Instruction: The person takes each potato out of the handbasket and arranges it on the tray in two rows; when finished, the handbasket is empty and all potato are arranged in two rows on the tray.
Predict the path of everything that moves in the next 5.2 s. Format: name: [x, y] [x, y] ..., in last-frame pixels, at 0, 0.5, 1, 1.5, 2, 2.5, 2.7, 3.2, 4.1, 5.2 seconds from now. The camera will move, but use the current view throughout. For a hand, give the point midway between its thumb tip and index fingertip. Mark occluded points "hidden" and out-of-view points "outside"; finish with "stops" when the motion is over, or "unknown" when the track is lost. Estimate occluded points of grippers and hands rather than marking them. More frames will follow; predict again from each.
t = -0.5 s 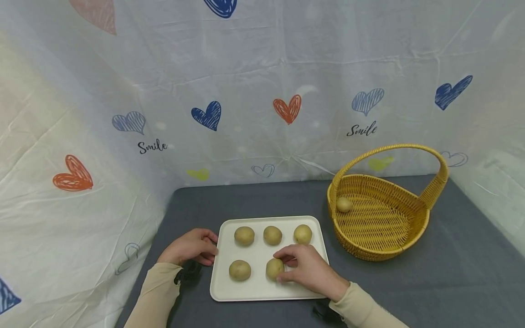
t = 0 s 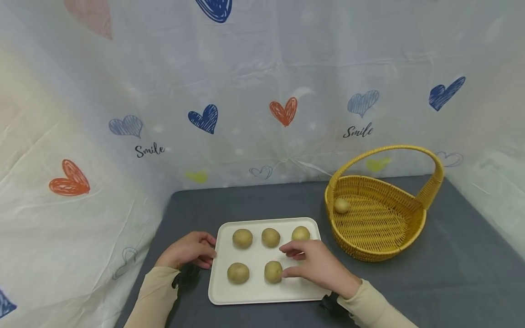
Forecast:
small round yellow potato: [342, 205] [342, 205] [342, 205] [341, 205] [342, 205] [348, 209] [345, 217] [323, 240] [305, 266] [305, 265]
right hand: [279, 263] [347, 211] [346, 200] [340, 204] [339, 205] [343, 209] [342, 216] [320, 240] [302, 268] [302, 268]

